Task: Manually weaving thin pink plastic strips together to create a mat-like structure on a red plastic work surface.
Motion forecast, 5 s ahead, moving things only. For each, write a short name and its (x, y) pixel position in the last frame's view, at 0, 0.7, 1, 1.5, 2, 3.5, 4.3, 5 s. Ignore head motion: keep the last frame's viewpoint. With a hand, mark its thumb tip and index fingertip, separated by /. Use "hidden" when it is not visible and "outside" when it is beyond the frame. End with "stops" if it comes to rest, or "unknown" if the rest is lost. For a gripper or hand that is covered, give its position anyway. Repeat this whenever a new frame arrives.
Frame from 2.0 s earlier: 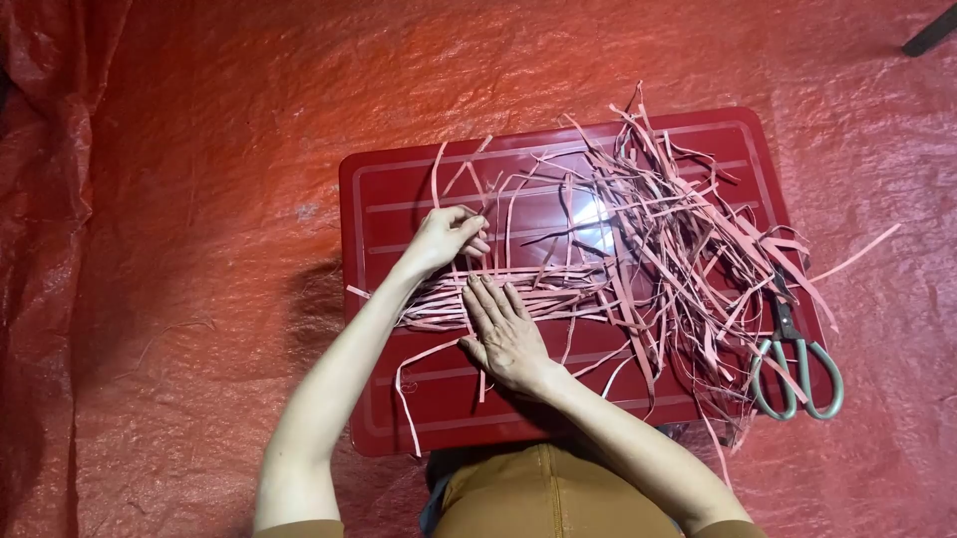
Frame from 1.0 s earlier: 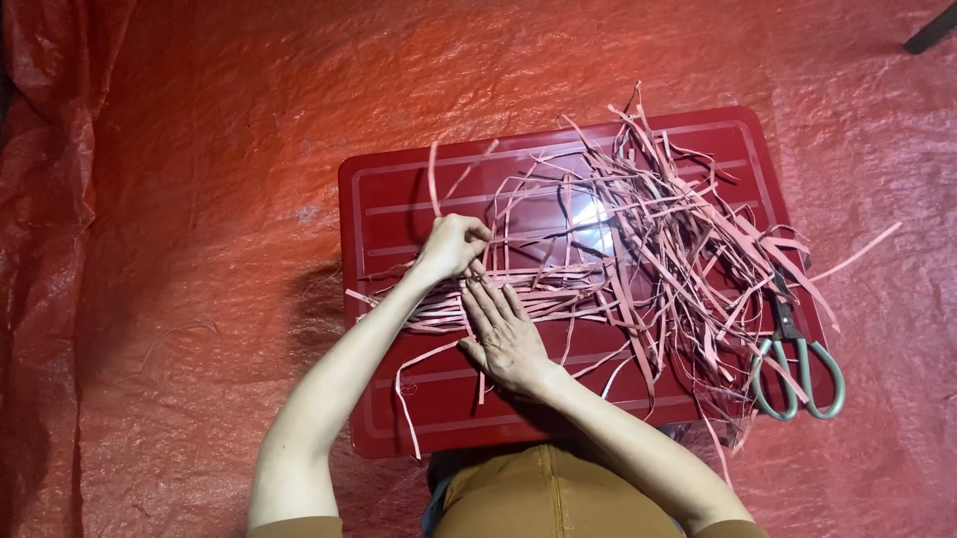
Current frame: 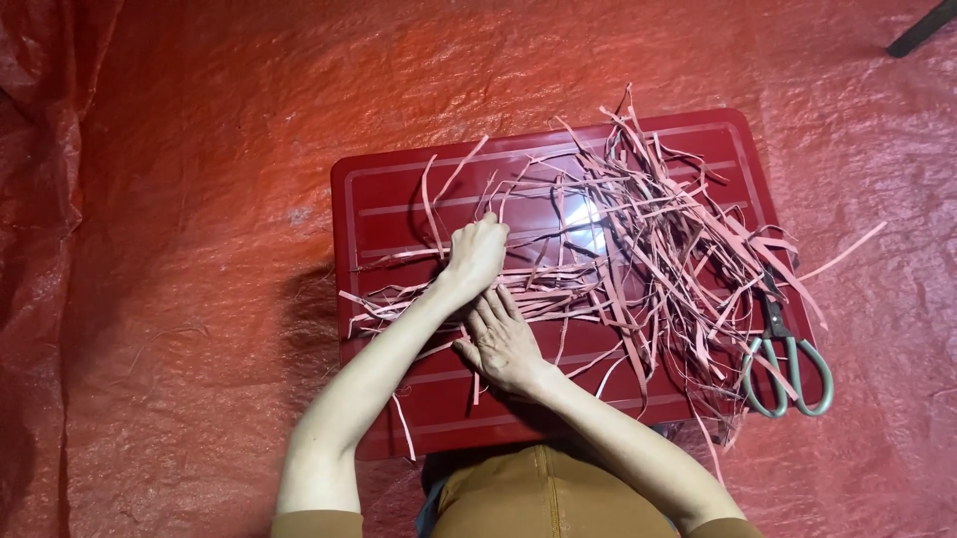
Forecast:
thin pink plastic strip: (461, 250) (459, 261) (463, 257) (472, 250) (481, 242) (463, 250) (445, 237) (446, 262)
left hand: (497, 245)/(501, 243) (500, 222)/(497, 222) (497, 230)/(502, 218) (505, 228)/(499, 220) (505, 225)/(506, 235) (504, 244)/(513, 241) (414, 237)/(421, 227) (435, 263)/(440, 262)

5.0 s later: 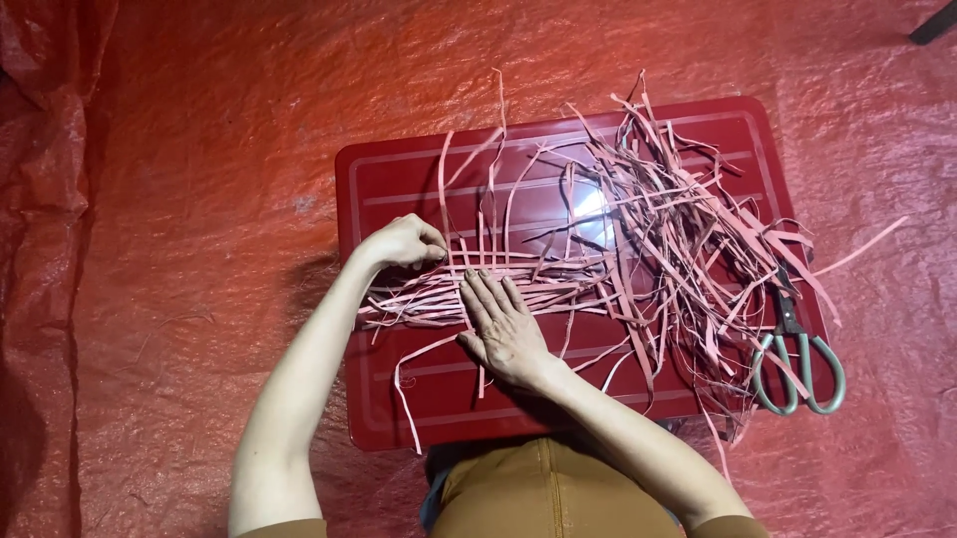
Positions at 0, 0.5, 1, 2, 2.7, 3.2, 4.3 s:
left hand: (440, 254)/(446, 253) (449, 266)/(446, 256) (439, 252)/(449, 236) (468, 277)/(475, 264) (460, 305)/(468, 254) (459, 316)/(461, 268) (469, 345)/(461, 270)
right hand: (456, 337)/(460, 285) (456, 336)/(460, 285) (455, 336)/(460, 285) (455, 335)/(460, 285) (518, 305)/(511, 256) (513, 307)/(504, 254) (508, 325)/(504, 261)

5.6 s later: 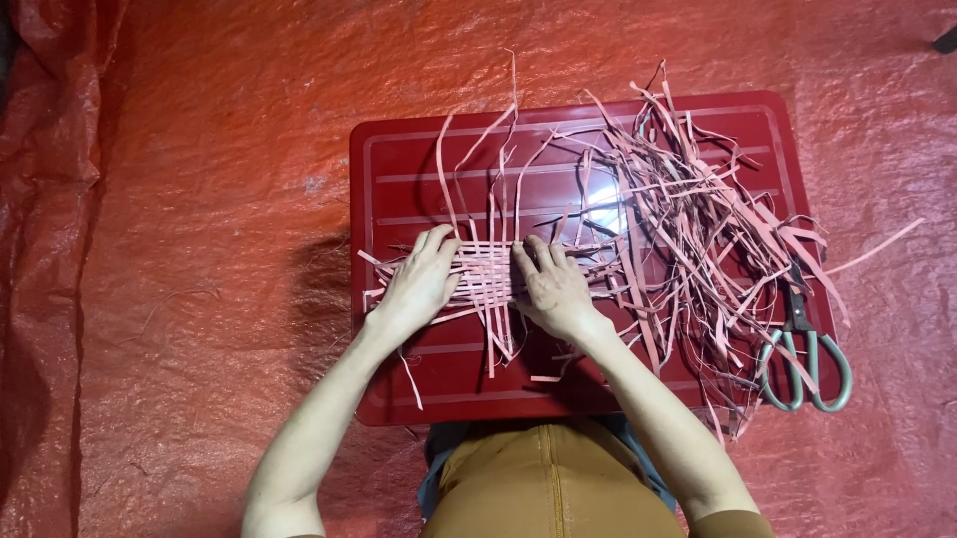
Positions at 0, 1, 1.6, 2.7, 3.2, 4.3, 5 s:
left hand: (452, 282)/(457, 247) (457, 283)/(460, 248) (468, 311)/(461, 247) (466, 320)/(463, 249) stops
right hand: (517, 307)/(517, 247) (516, 305)/(518, 250) (516, 306)/(518, 248) (515, 305)/(519, 248) (518, 297)/(533, 241) (523, 293)/(505, 247) (520, 283)/(503, 252)

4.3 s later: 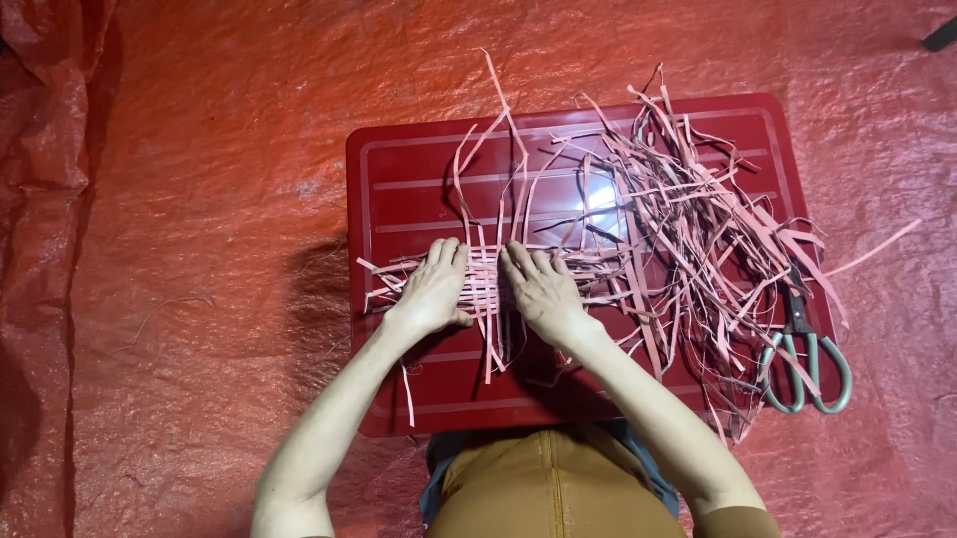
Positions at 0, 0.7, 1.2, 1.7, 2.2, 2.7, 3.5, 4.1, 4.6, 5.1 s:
left hand: (468, 329)/(463, 250) (468, 330)/(470, 252) (484, 323)/(487, 261) (485, 327)/(479, 260) (483, 325)/(479, 260) (485, 324)/(480, 259) (470, 324)/(477, 259) (469, 325)/(477, 255) (472, 323)/(464, 244) (471, 327)/(465, 247)
right hand: (524, 299)/(505, 254) (522, 290)/(504, 259) (541, 304)/(533, 261) (527, 318)/(529, 268) (527, 311)/(527, 258) (532, 309)/(527, 257) (531, 315)/(525, 256) (531, 315)/(527, 257) (502, 315)/(511, 263) (492, 317)/(512, 264)

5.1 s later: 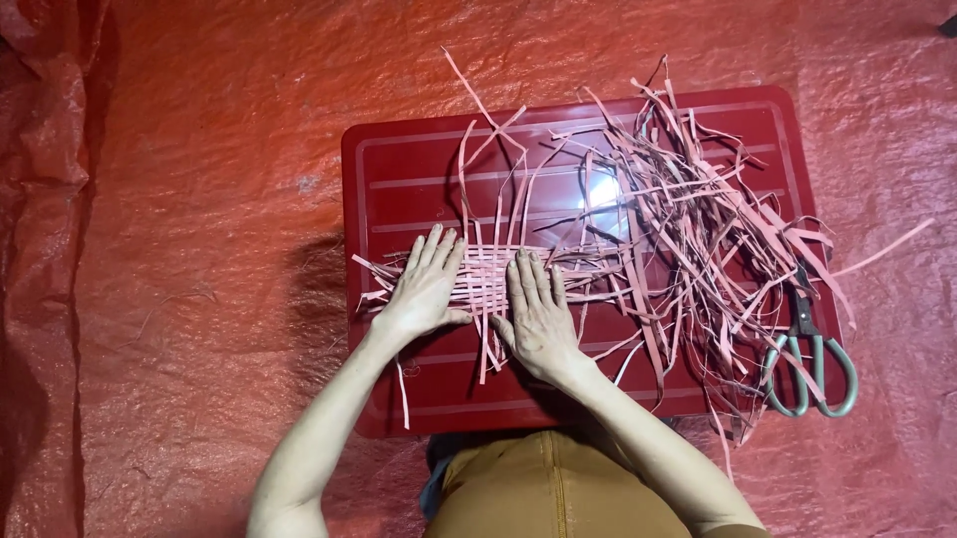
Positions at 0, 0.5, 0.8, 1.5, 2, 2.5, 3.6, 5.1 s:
right hand: (489, 320)/(510, 265) (489, 320)/(510, 266) (489, 320)/(510, 265) (496, 305)/(514, 251) (497, 304)/(513, 251) (533, 308)/(542, 263) (510, 312)/(516, 273) (510, 311)/(511, 260)

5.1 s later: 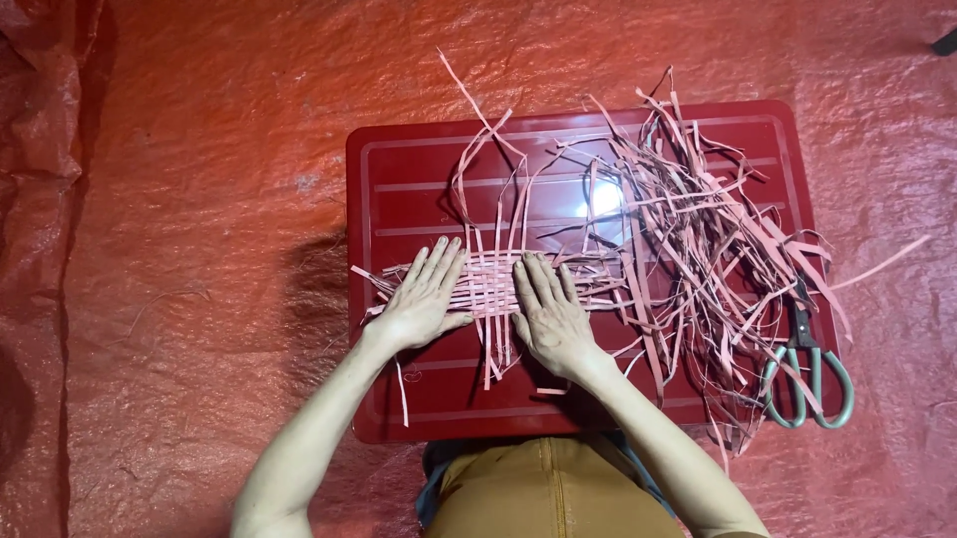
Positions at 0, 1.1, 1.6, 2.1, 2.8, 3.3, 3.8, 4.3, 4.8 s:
woven pink strip mat: (490, 282) (488, 284) (489, 286) (492, 292) (506, 288) (511, 294) (501, 298) stops
left hand: (472, 323)/(464, 258) (472, 323)/(464, 258) (472, 323)/(464, 260) (482, 329)/(469, 256) (531, 339)/(525, 275) (481, 281)/(486, 238) (468, 284)/(476, 257) (464, 266)/(455, 256) (476, 272)/(466, 272)
right hand: (513, 318)/(516, 267) (514, 323)/(512, 265) (515, 321)/(514, 268) (525, 319)/(520, 265) (594, 329)/(582, 292) (558, 374)/(538, 347) (604, 373)/(594, 360) (569, 359)/(554, 344) (547, 350)/(537, 333)

